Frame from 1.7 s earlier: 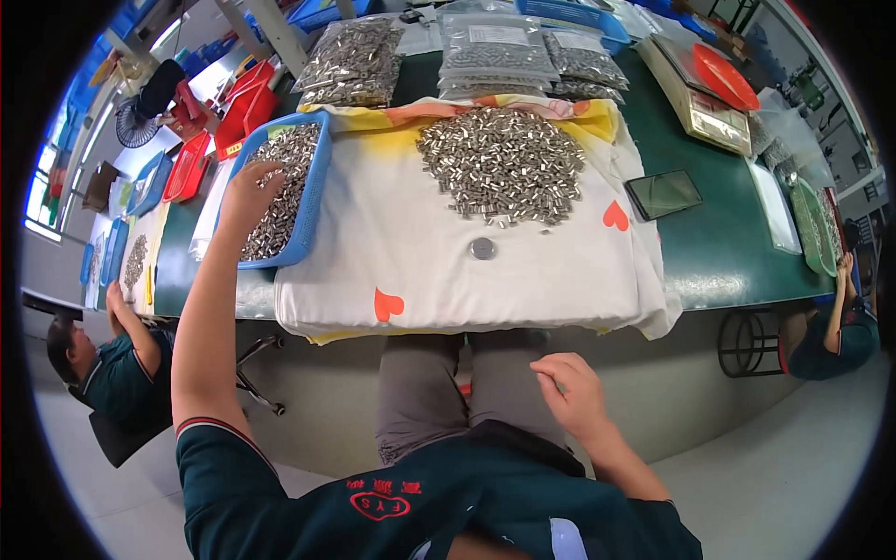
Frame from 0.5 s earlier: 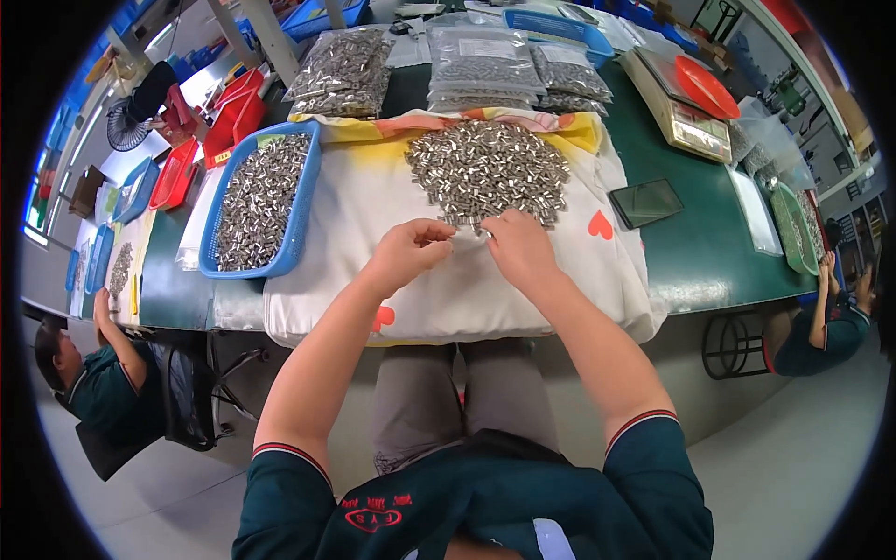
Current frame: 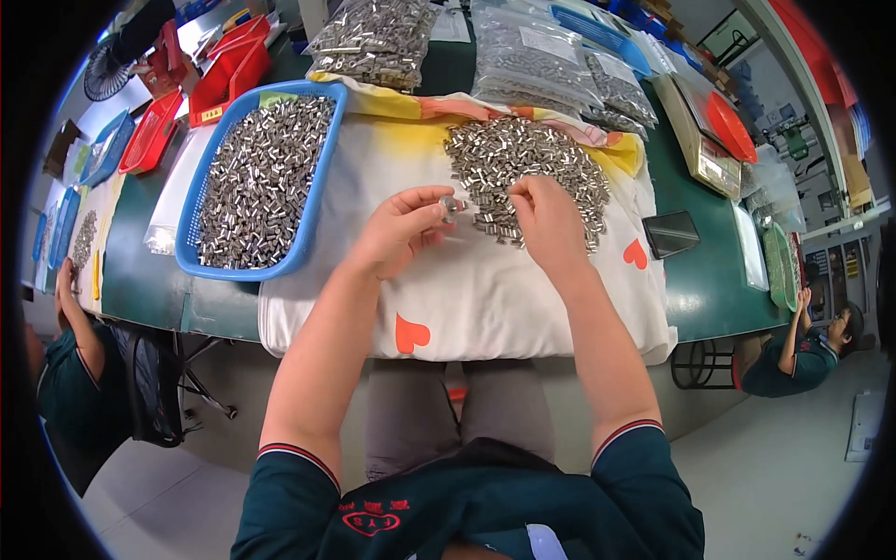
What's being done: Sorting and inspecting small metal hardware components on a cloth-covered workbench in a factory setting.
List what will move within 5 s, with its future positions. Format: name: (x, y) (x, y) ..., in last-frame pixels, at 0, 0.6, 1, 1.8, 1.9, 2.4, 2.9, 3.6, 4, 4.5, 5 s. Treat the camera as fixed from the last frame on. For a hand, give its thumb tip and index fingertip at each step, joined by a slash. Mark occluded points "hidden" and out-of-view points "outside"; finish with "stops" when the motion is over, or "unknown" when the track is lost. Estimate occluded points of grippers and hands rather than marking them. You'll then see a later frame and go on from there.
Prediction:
round metal gauge disc: (447, 209) (458, 213) (449, 225) (453, 223) (451, 220) (447, 216) (448, 216) (450, 219) (447, 217) (477, 232) (465, 203)
small metal sleeve: hidden (463, 210) (450, 232) (427, 274) stops
small metal sleeve: hidden hidden hidden hidden hidden hidden (450, 213) (451, 218) (448, 234) (444, 254) (440, 275)
left hand: (440, 207)/(450, 193) (453, 217)/(460, 197) (444, 232)/(449, 213) (446, 235)/(454, 213) (446, 233)/(454, 211) (440, 222)/(446, 201) (444, 223)/(449, 205) (443, 224)/(448, 205) (441, 219)/(447, 206) (470, 250)/(474, 228) (460, 221)/(463, 200)
right hand: (518, 198)/(518, 193) (474, 215)/(471, 208) (468, 226)/(464, 219) (478, 229)/(478, 224) (479, 222)/(477, 216) (465, 228)/(468, 225) (465, 211)/(458, 206) (461, 221)/(462, 215) (464, 221)/(459, 212) (489, 208)/(488, 199) (481, 205)/(476, 199)

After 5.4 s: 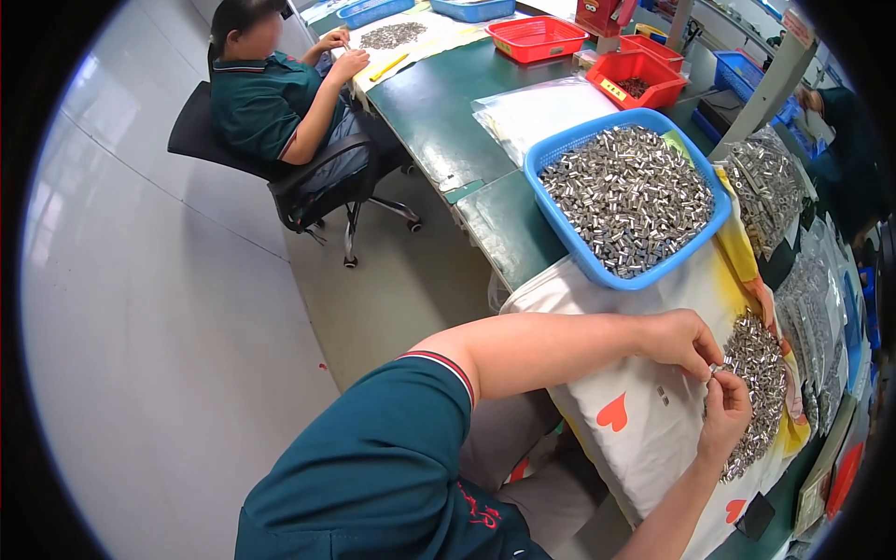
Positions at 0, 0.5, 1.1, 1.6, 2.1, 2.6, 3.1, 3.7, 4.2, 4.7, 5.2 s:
round metal gauge disc: (715, 370) (712, 371) (695, 366) stops
small metal sleeve: (721, 368) hidden hidden (664, 370) stops
small metal sleeve: hidden hidden hidden hidden (705, 370) (699, 370) (684, 380) (665, 391) stops
left hand: (702, 378)/(715, 364) (700, 379)/(712, 364) (686, 377)/(701, 362) (687, 375)/(699, 363) (693, 367)/(704, 356) (690, 368)/(699, 354) stops

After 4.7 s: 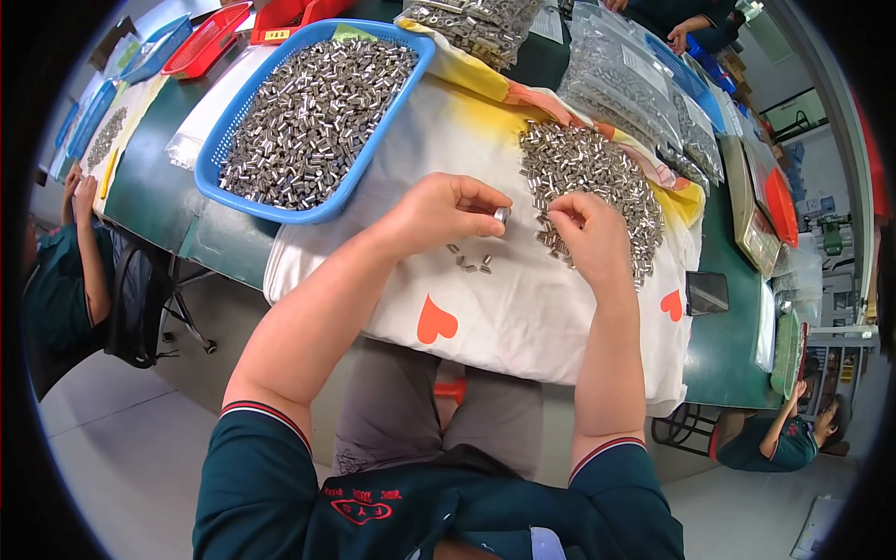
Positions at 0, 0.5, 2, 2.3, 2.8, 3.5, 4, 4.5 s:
right hand: (557, 216)/(558, 209) (531, 224)/(531, 223) (538, 218)/(541, 213) (538, 224)/(535, 221) (519, 225)/(517, 216) (518, 226)/(519, 217) (538, 218)/(542, 210) (517, 224)/(515, 215)

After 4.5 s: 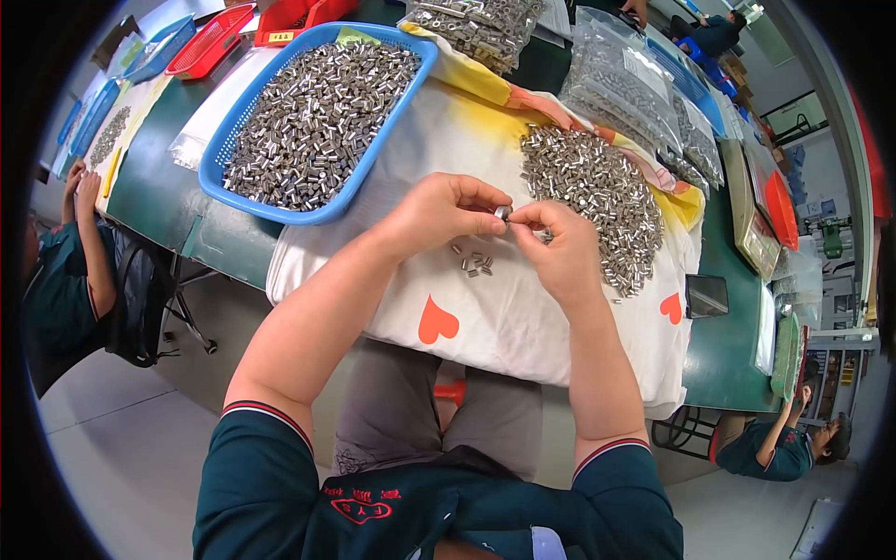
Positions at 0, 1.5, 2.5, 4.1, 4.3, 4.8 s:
right hand: (518, 226)/(515, 217) (521, 222)/(518, 216) (531, 211)/(531, 202) (533, 200)/(537, 189) (527, 204)/(530, 197) (512, 219)/(511, 209)

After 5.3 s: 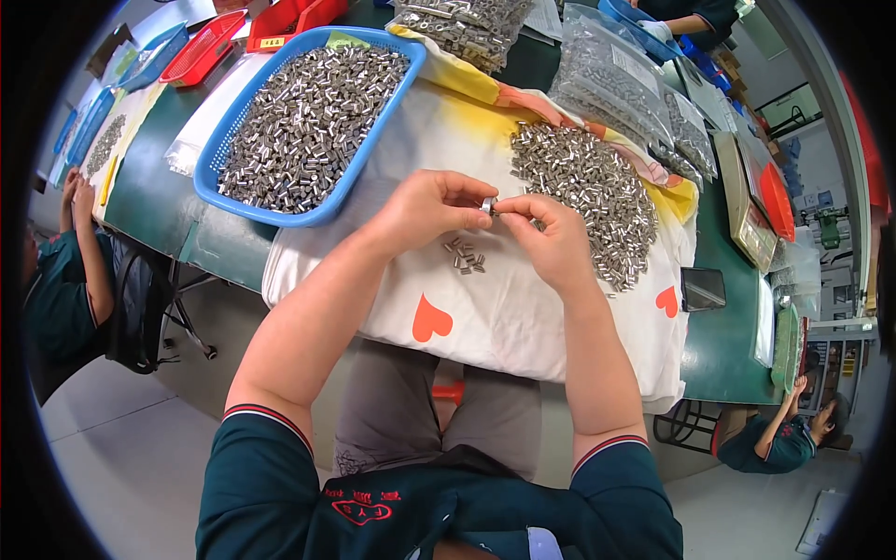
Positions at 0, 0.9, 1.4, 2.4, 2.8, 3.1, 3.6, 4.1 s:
right hand: (504, 216)/(502, 209) (531, 205)/(532, 202) (507, 216)/(505, 210) (521, 203)/(523, 194) (511, 211)/(511, 206) (505, 218)/(505, 211) stops

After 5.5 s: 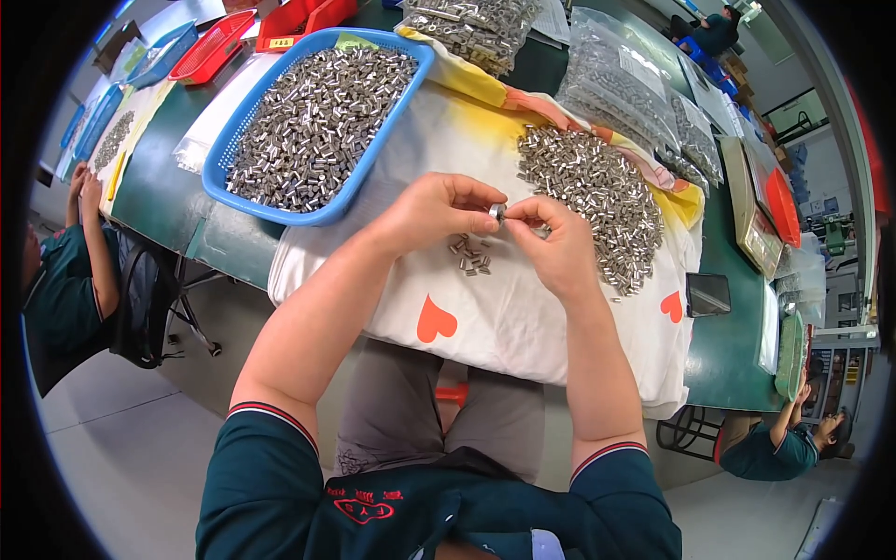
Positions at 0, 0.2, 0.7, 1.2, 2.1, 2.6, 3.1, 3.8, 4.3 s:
right hand: (514, 222)/(513, 215) (510, 226)/(511, 219) (530, 219)/(530, 211) (536, 221)/(537, 220) (509, 223)/(512, 218) (520, 220)/(520, 210) (543, 222)/(542, 220) (513, 228)/(511, 220) (512, 228)/(514, 220)

